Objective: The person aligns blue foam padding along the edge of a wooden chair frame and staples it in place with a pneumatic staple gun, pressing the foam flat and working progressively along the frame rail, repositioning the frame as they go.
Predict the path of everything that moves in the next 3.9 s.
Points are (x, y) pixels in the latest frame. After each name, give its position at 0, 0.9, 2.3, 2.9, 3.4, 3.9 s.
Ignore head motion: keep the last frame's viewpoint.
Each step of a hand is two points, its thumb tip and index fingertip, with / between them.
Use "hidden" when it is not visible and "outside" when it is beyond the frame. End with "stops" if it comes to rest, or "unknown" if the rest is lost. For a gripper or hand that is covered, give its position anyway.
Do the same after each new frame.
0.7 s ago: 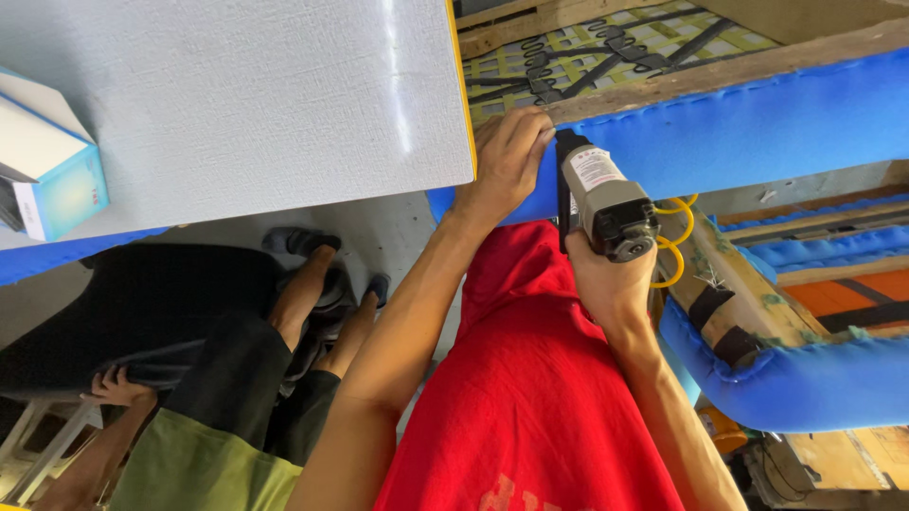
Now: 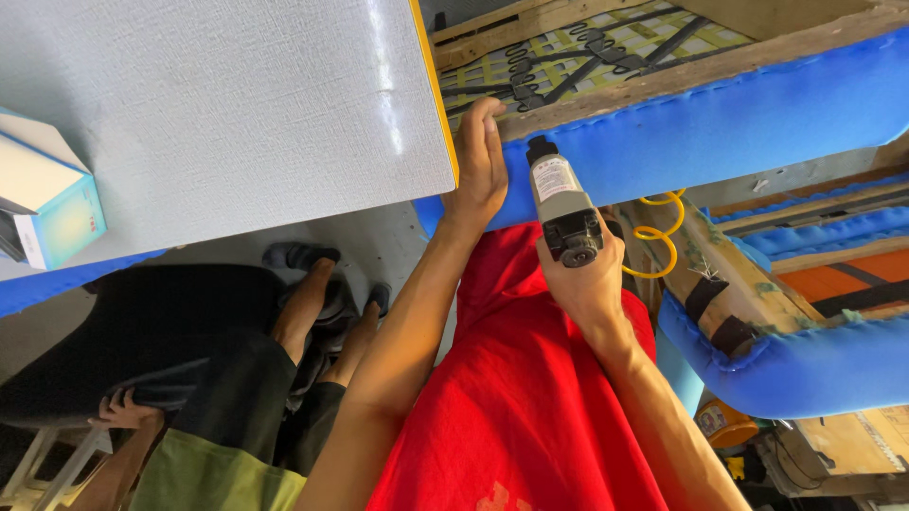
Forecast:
pneumatic staple gun: (561, 203) (670, 259) outside outside outside hidden
wooden chair frame with blue padding: (668, 106) (675, 104) (659, 103) (648, 108) (634, 108) (602, 107)
left hand: (493, 118)/(493, 100) (555, 116)/(536, 105) (485, 165)/(425, 114) (532, 130)/(495, 101) (529, 106)/(490, 90) (455, 100)/(431, 88)
right hand: (545, 236)/(561, 223) (665, 297)/(696, 231) outside (879, 262)/(889, 256) outside unknown

